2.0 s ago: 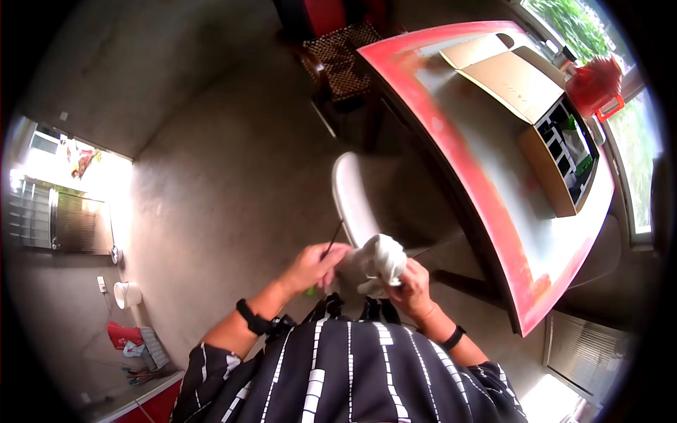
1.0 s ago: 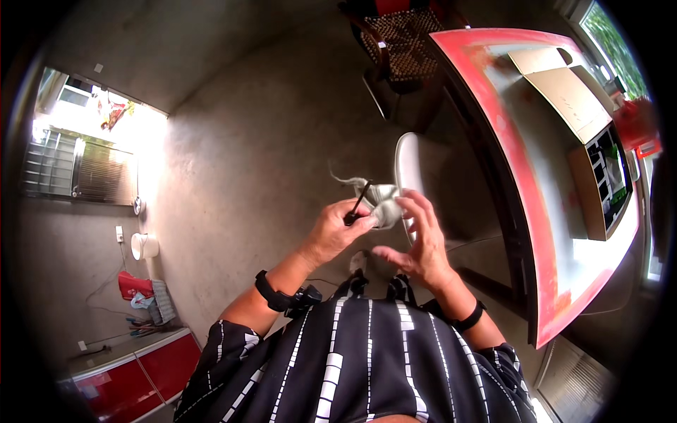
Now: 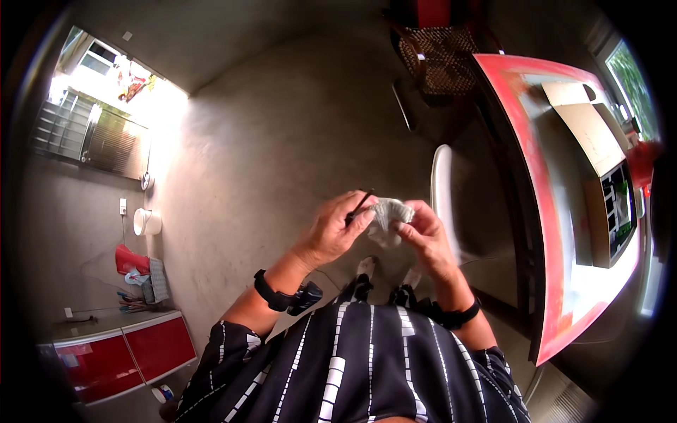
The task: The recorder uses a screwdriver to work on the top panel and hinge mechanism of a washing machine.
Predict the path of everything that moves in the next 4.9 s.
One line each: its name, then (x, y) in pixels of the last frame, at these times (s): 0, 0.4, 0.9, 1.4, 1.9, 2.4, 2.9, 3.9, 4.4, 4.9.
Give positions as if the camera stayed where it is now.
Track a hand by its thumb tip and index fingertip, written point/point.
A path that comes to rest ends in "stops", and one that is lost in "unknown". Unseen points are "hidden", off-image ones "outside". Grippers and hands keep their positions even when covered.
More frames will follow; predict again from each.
green-handled screwdriver: (350, 217) (312, 236) (240, 311) (176, 377) (153, 390) (143, 406) outside outside outside outside
off-white cloth rag: (388, 218) (339, 235) (266, 308) (191, 359) (167, 363) (153, 366) (166, 418) (163, 422) outside outside
left hand: (373, 206)/(371, 202) (339, 236)/(333, 229) (245, 298)/(251, 292) (167, 365)/(170, 360) (143, 377)/(144, 373) (135, 399)/(135, 397) outside outside/(166, 422) outside outside
right hand: (397, 223)/(394, 205) (353, 213)/(349, 213) (264, 274)/(260, 269) (207, 340)/(198, 341) (182, 335)/(164, 332) (152, 325)/(167, 320) (164, 403)/(167, 403) (156, 414)/(166, 416) outside outside

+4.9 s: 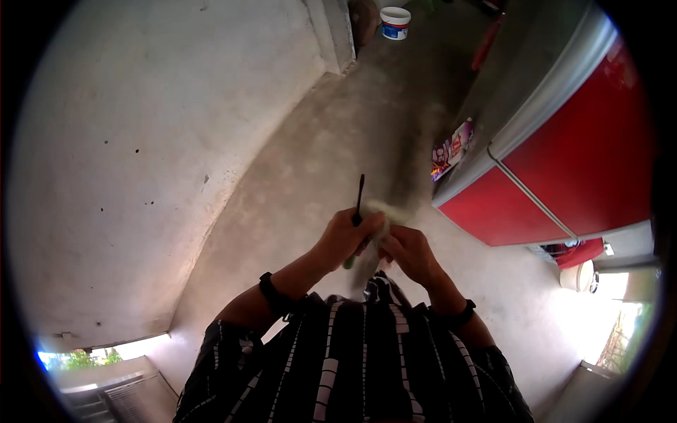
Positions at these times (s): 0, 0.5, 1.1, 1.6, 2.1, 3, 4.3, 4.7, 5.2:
green-handled screwdriver: (357, 220) (347, 168) (331, 148) (302, 196) (278, 215) (334, 111) outside outside outside
off-white cloth rag: (381, 227) (376, 179) (344, 141) (327, 157) (329, 192) (388, 158) outside outside outside
left hand: (379, 212)/(374, 229) (368, 160)/(362, 182) (354, 142)/(341, 163) (326, 196)/(306, 214) (295, 219)/(285, 222) (369, 113)/(365, 144) outside outside outside
right hand: (384, 233)/(380, 245) (385, 176)/(387, 193) (357, 149)/(353, 176) (326, 217)/(354, 210) (373, 248)/(386, 253) (388, 195)/(378, 192) outside outside outside

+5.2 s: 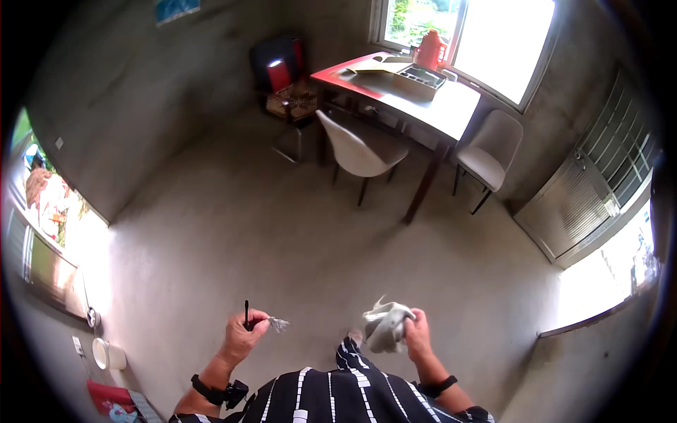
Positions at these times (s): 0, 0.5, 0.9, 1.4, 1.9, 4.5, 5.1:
green-handled screwdriver: (248, 324) (276, 219) (309, 145) (336, 123) (344, 122) outside outside
off-white cloth rag: (387, 326) (407, 236) (420, 184) hidden hidden hidden hidden
small frayed cloth scrap: (277, 324) (300, 219) (328, 148) (348, 126) (355, 126) hidden hidden
left hand: (266, 319)/(268, 318) (293, 214)/(293, 215) (323, 143)/(322, 145) (343, 122)/(342, 123) (349, 121)/(348, 123) outside outside
right hand: (404, 315)/(403, 306) (416, 237)/(413, 237) (427, 179)/(428, 181) (420, 162)/(423, 163) (416, 170)/(419, 165) outside unknown

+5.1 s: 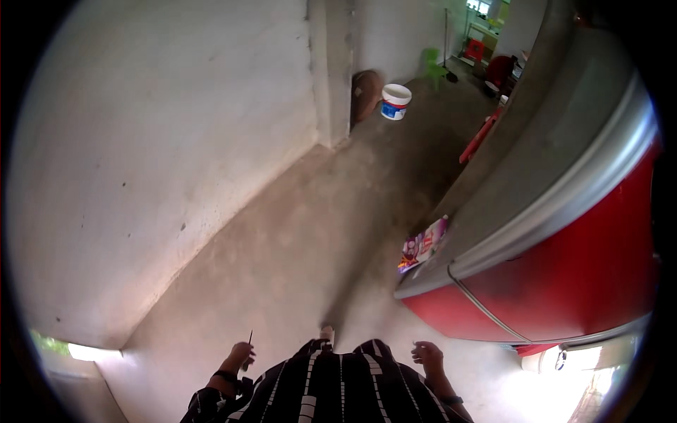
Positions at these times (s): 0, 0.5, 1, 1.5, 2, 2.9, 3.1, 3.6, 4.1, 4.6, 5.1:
green-handled screwdriver: (248, 352) (276, 228) (298, 158) (383, 85) (399, 71) (470, 57) (479, 60) (485, 65) (495, 71) (504, 78) (505, 78)
small frayed cloth scrap: hidden hidden hidden hidden hidden (473, 61) (480, 63) (485, 68) (494, 75) (503, 81) (504, 81)
left hand: (249, 341)/(252, 343) (279, 220)/(282, 224) (303, 151)/(305, 156) (387, 81)/(389, 86) (402, 69)/(403, 73) (474, 58)/(475, 61) (482, 61)/(482, 64) (487, 68)/(486, 68) (497, 74)/(496, 74) (505, 81)/(504, 81) (506, 81)/(505, 82)
right hand: (416, 342)/(415, 340) (408, 259)/(407, 258) (421, 180)/(419, 180) (441, 147)/(442, 148) (457, 105)/(456, 107) (475, 63)/(475, 66) (482, 64)/(481, 66) (520, 96)/(525, 101) (543, 103)/(549, 105) (546, 105)/(552, 109) (546, 104)/(555, 104)

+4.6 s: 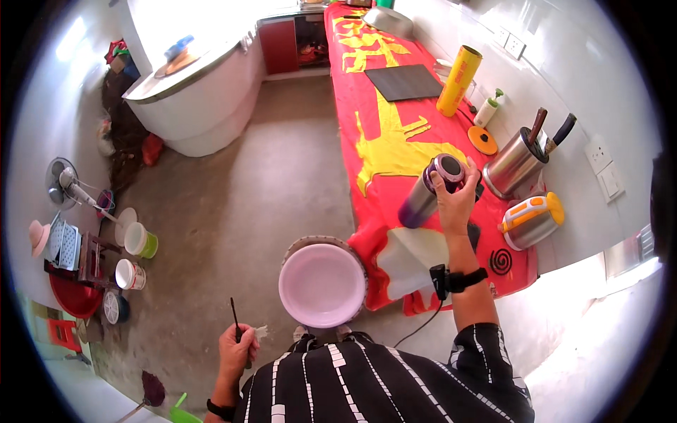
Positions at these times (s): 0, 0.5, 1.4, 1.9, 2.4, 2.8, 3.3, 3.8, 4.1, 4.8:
green-handled screwdriver: (239, 334) (235, 330) (237, 328) (240, 328) (241, 328) (241, 328) (247, 320) (249, 330) (244, 340) (250, 334)
small frayed cloth scrap: (260, 333) (256, 330) (259, 328) (262, 328) (262, 327) (261, 326) (268, 322) (271, 330) (266, 338) (272, 332)
purple and steel thermos lid: (447, 169) (447, 168) (446, 167) (446, 169) (446, 163) (474, 150) (490, 252) (489, 212) (483, 210) (492, 217)
left hand: (250, 325)/(251, 328) (246, 321)/(247, 324) (249, 321)/(250, 324) (252, 320)/(253, 323) (253, 319)/(254, 323) (253, 319)/(253, 322) (260, 315)/(260, 317) (261, 323)/(261, 326) (256, 331)/(256, 334) (261, 328)/(261, 331)
right hand: (431, 172)/(467, 156) (426, 171)/(463, 144) (432, 172)/(454, 136) (446, 179)/(435, 131) (434, 163)/(454, 149) (464, 154)/(480, 138) (482, 250)/(496, 238) (479, 210)/(492, 197) (473, 208)/(486, 201) (427, 203)/(461, 162)

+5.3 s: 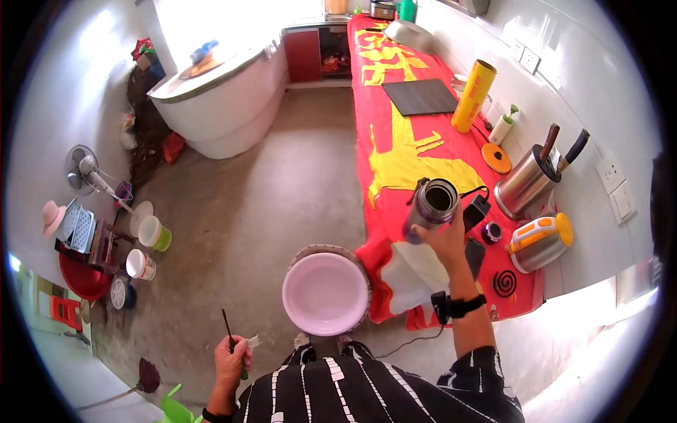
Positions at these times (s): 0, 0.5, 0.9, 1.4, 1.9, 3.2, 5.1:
green-handled screwdriver: (233, 345) (229, 356) (196, 371) (189, 382) (189, 384) (188, 378) (191, 371)
small frayed cloth scrap: (253, 342) (248, 352) (212, 367) (204, 379) (203, 382) (204, 375) (207, 369)
purple and steel thermos bottle: (429, 210) (392, 353) outside hidden hidden hidden hidden
left hand: (243, 336)/(244, 339) (233, 350)/(235, 353) (202, 362)/(204, 364) (194, 374)/(197, 375) (193, 375)/(195, 377) (195, 373)/(200, 374) (199, 367)/(204, 366)
right hand: (414, 224)/(445, 187) (357, 362)/(405, 317) unknown

